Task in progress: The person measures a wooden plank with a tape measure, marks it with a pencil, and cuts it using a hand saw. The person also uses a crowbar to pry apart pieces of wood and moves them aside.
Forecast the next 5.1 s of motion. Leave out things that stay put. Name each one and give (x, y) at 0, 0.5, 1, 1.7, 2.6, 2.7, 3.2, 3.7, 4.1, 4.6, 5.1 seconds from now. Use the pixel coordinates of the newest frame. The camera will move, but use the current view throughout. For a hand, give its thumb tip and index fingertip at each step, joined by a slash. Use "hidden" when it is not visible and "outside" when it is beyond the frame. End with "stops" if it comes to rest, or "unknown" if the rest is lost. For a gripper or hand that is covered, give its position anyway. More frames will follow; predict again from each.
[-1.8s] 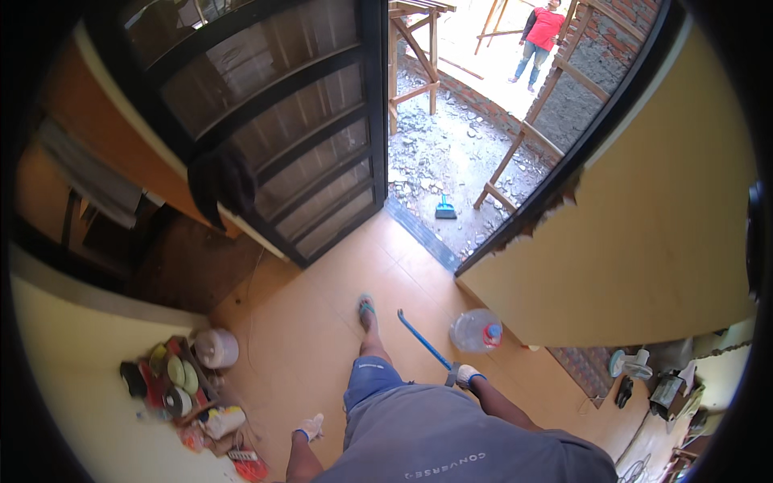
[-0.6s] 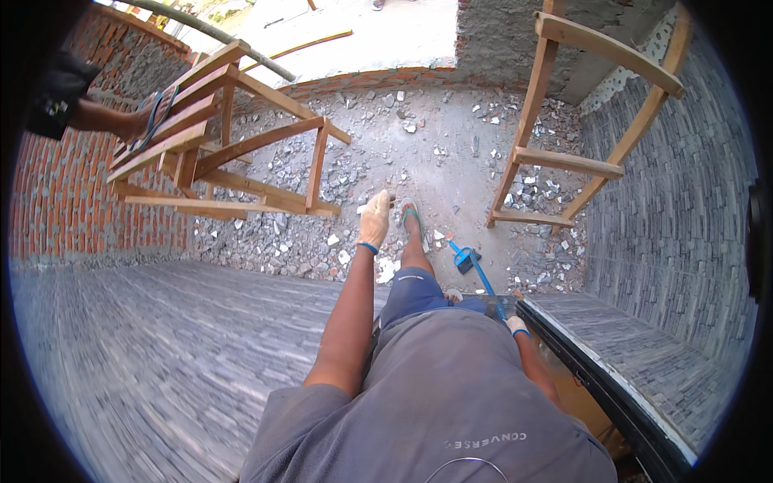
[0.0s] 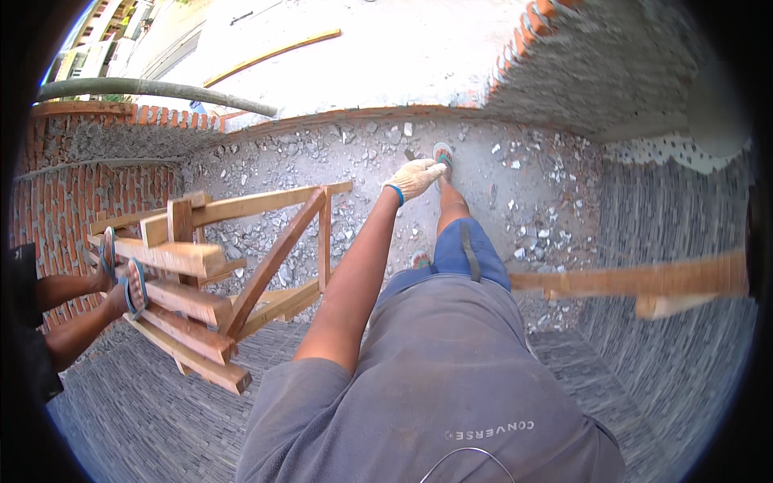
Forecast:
blue steel crowbar: (471, 256) (493, 159) (442, 75) outside (227, 4) (209, 20) (182, 57) (191, 63) (195, 64) (193, 65) (178, 77)
short weathered wood piece: hidden hidden (220, 114) (220, 114) (220, 114) (220, 114) (220, 114) (226, 115) (221, 103) (214, 89) (211, 49)
left hand: (440, 166)/(434, 172) (342, 151)/(339, 162) (337, 97)/(337, 111) (248, 33)/(252, 41) (192, 9)/(203, 7) (193, 9)/(203, 5) (203, 59)/(206, 55) (233, 116)/(242, 112) (230, 112)/(239, 111) (219, 85)/(223, 85) (207, 47)/(216, 49)
right hand: (504, 299)/(509, 305) (518, 196)/(527, 203) (470, 83)/(481, 87) outside outside (213, 5)/(214, 2) (178, 49)/(176, 47) (182, 50)/(181, 48) (190, 47)/(189, 46) (185, 49)/(184, 48) (170, 68)/(168, 68)

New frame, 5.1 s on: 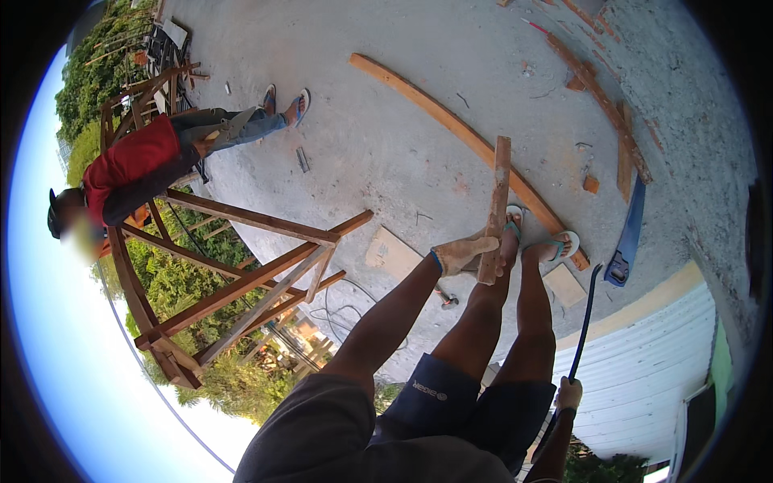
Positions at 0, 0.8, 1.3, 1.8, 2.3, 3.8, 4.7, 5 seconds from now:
blue steel crowbar: (581, 344) (439, 151) (412, 129) (404, 107) (399, 115) (455, 137) (535, 238) (491, 287)
short weathered wood piece: (496, 210) (375, 147) (400, 116) (398, 125) (415, 127) (421, 107) (416, 99) (390, 98)
left hand: (497, 247)/(499, 238) (381, 195)/(377, 180) (394, 153)/(391, 142) (387, 156)/(387, 144) (404, 157)/(404, 141) (407, 148)/(401, 161) (409, 123)/(400, 120) (385, 121)/(373, 108)
right hand: (565, 377)/(564, 384) (447, 202)/(455, 198) (408, 150)/(424, 145) (401, 121)/(416, 114) (397, 132)/(412, 124) (481, 192)/(494, 193) (507, 317)/(509, 327) (449, 321)/(447, 329)

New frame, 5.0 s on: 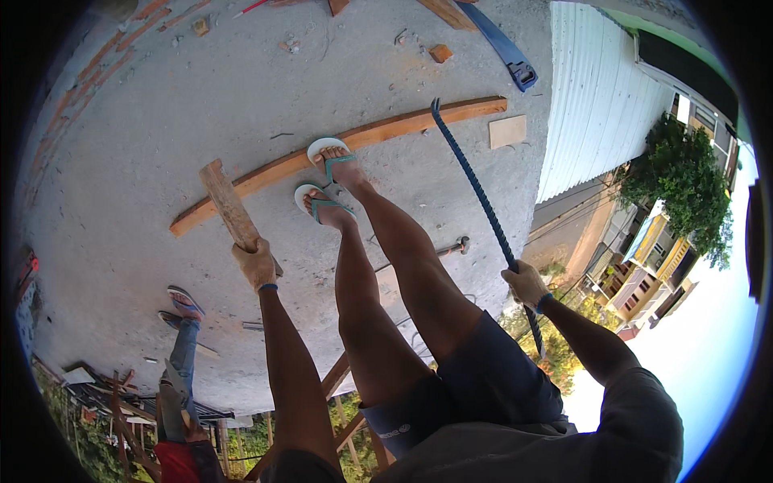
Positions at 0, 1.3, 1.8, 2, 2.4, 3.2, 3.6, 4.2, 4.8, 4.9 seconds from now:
blue steel crowbar: (490, 215) (502, 166) (515, 144) (504, 149) (476, 143) (414, 113) (402, 118) (419, 161) (479, 145) (498, 138)
short weathered wood piece: (237, 217) outside (449, 51) (458, 105) (458, 111) (482, 109) (482, 109) (482, 109) (467, 107) (466, 108)
left hand: (260, 237)/(240, 241) outside (437, 19)/(449, 22) (449, 75)/(460, 81) (445, 79)/(461, 82) (405, 128)/(402, 128) (398, 134)/(393, 133) (406, 162)/(401, 163) (447, 70)/(464, 74) (444, 69)/(461, 74)
right hand: (503, 272)/(509, 276) (499, 186)/(483, 192) (518, 156)/(503, 166) (512, 162)/(495, 174) (482, 168)/(468, 178) (350, 142)/(340, 153) (329, 140)/(314, 146) (421, 179)/(399, 188) (511, 186)/(479, 188) (518, 169)/(497, 174)

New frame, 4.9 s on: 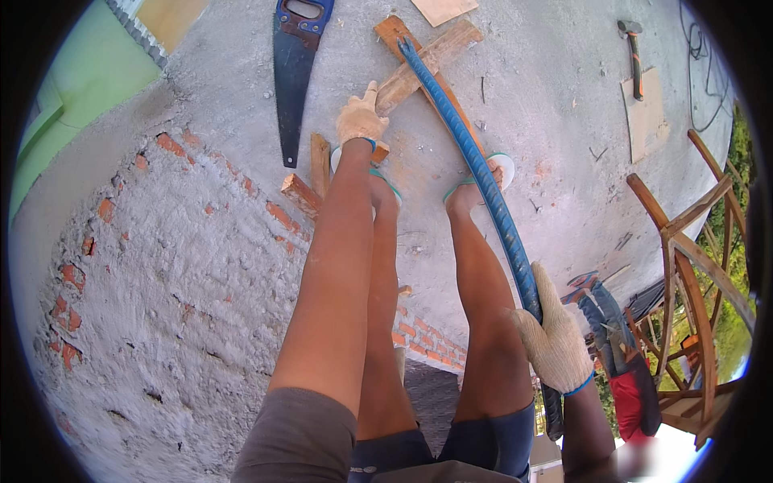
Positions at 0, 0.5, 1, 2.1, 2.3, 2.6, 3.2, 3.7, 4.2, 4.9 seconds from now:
blue steel crowbar: (489, 193) (493, 179) (475, 139) (448, 118) (483, 161) (533, 234) (540, 271) (561, 282) (540, 265) (360, 291)
short weathered wood piece: (423, 66) (417, 58) (411, 64) (411, 64) (411, 64) (411, 64) (345, 128) (247, 188) (350, 231) (321, 249)
long orange wooden plank: (465, 133) (465, 133) (465, 133) (465, 133) (465, 133) (465, 133) (465, 133) (465, 133) (465, 133) (483, 151)
left hand: (384, 121)/(372, 83) (379, 102)/(366, 74) (485, 170)/(497, 147) (478, 161)/(476, 157) (506, 218)/(510, 206) (408, 94)/(389, 56) (377, 172)/(355, 160) (278, 232)/(269, 215) (373, 245)/(382, 233) (295, 248)/(305, 227)
right hand: (524, 312)/(538, 264) (523, 299)/(537, 256) (521, 256)/(535, 254) (493, 205)/(500, 207) (510, 257)/(514, 260) (536, 313)/(539, 321) (525, 375)/(525, 370) (543, 382)/(544, 387) (539, 361)/(548, 359) (438, 149)/(471, 140)

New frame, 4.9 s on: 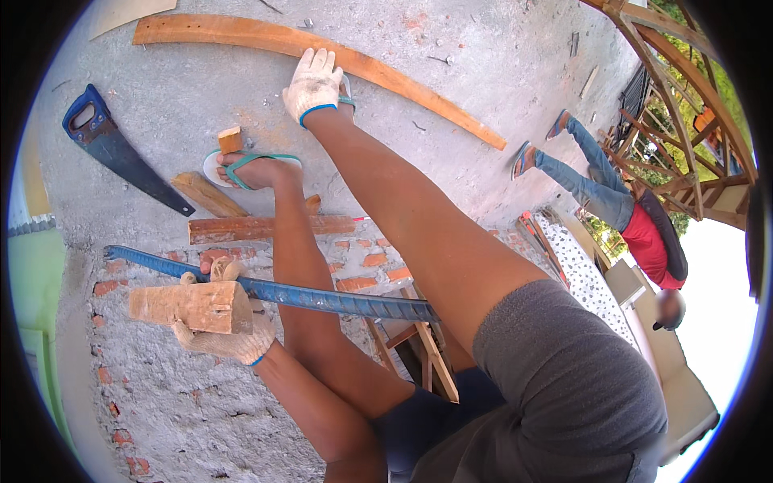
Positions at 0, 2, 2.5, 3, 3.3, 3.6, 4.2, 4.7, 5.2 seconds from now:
blue steel crowbar: (278, 293) (330, 192) (329, 98) (345, 45) (372, 28) (319, 131) (257, 127) (317, 83) (321, 83)
short weathered wood piece: (187, 305) (191, 307) (210, 284) (208, 162) (203, 152) (210, 163) (218, 106) (205, 23) (187, 43)
left hand: (184, 312)/(193, 279) (247, 303)/(239, 289) (273, 294)/(253, 282) (236, 209)/(200, 203) (241, 202)/(212, 203) (249, 213)/(222, 209) (226, 148)/(209, 138) (212, 67)/(184, 60) (383, 117)/(381, 118)
right hand: (288, 88)/(312, 53) (366, 245)/(372, 231) (395, 151)/(387, 119) (397, 87)/(423, 86) (430, 59)/(432, 34) (375, 180)/(364, 116) (307, 196)/(314, 116) (402, 158)/(383, 82) (482, 214)/(507, 204)

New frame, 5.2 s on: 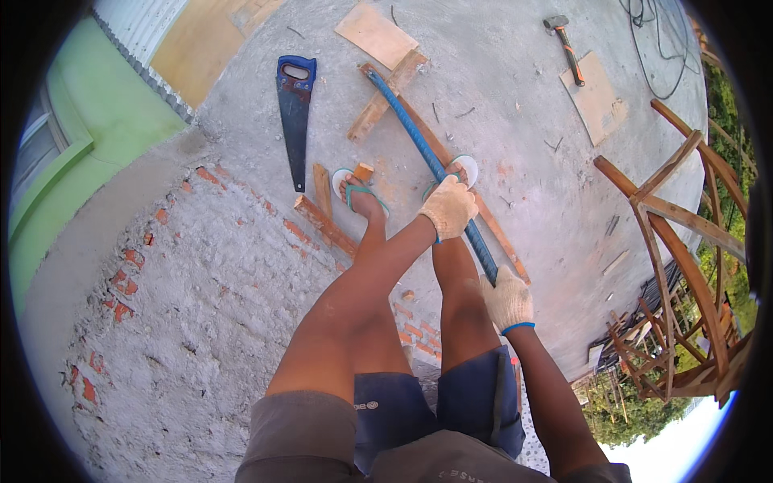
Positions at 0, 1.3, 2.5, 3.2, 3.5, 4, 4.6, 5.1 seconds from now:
blue steel crowbar: (444, 181) (433, 180) (447, 193) (491, 233) (479, 238) (440, 242) (460, 215) (468, 196)
short weathered wood piece: (386, 95) (386, 95) (386, 95) (394, 110) (395, 109) (295, 204) (372, 253) (363, 233)
left hand: (461, 214)/(460, 215) (456, 211)/(453, 209) (485, 265)/(488, 260) (360, 118)/(364, 98) (384, 121)/(380, 107) (302, 216)/(297, 208) (368, 254)/(384, 260) (355, 237)/(365, 237)
right hand: (484, 283)/(499, 287) (474, 264)/(484, 269) (482, 269)/(487, 271) (496, 287)/(499, 294) (497, 303)/(504, 297) (444, 286)/(447, 268) (476, 274)/(487, 278) (499, 240)/(504, 237)

